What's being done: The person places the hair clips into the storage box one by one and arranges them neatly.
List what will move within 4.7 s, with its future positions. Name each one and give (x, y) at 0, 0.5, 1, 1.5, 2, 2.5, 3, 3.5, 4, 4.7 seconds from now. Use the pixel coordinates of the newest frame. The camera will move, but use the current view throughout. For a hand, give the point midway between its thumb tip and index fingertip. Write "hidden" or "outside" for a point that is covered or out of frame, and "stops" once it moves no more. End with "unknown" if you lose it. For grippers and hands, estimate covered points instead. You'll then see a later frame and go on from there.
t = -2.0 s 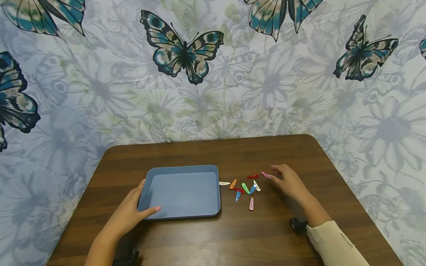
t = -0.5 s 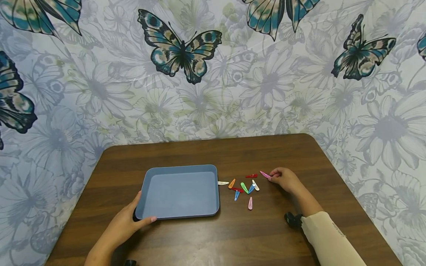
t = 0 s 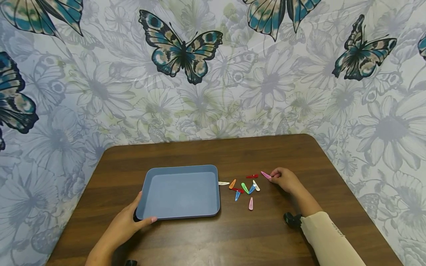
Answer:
bright pink hair clip: (266, 175) (266, 176) (267, 175) (268, 174) (267, 176) (261, 179) (251, 180) (238, 181) (225, 182) (204, 180)
right hand: (265, 178) (265, 178) (266, 179) (266, 177) (264, 174) (256, 173) (247, 174) (232, 175) (219, 177) (199, 174)

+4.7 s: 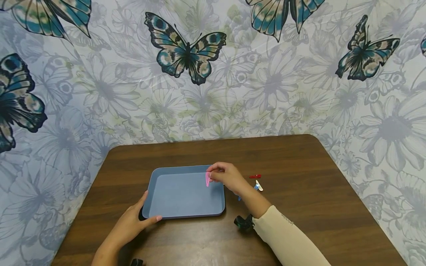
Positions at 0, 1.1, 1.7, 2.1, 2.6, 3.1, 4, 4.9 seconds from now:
bright pink hair clip: (208, 179) (184, 176) (172, 175) (167, 175) (163, 178) (161, 182) (159, 190) (158, 194)
right hand: (202, 173) (178, 170) (167, 169) (162, 170) (159, 173) (157, 177) (156, 186) (156, 190)

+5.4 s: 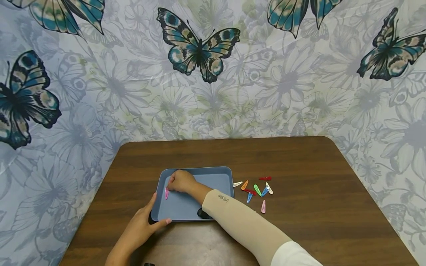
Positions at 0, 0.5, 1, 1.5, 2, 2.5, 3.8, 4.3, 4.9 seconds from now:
right hand: (164, 188) (163, 184) (160, 177) (168, 170) (184, 165) (204, 160) (232, 173) (234, 178) (236, 181)

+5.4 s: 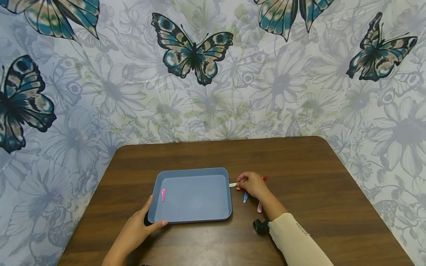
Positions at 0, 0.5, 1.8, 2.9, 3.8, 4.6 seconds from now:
white hair clip: (233, 185) (233, 184) (235, 170) (229, 174) (218, 169) (205, 166)
right hand: (232, 183) (232, 184) (231, 172) (224, 172) (213, 166) (200, 165)

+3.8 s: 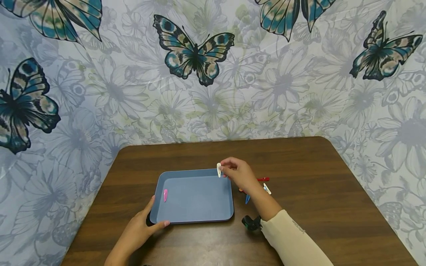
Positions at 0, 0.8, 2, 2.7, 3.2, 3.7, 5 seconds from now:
white hair clip: (219, 170) (206, 167) (190, 166) (180, 170) (176, 173) (174, 178) (174, 186)
right hand: (214, 167) (202, 166) (186, 166) (177, 170) (171, 173) (170, 178) (168, 187)

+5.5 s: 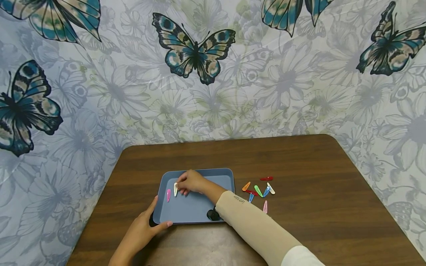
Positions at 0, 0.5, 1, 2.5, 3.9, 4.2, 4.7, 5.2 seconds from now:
right hand: (170, 187) (170, 187) (170, 190) (169, 190) (175, 172) (185, 172) (203, 169) (221, 169)

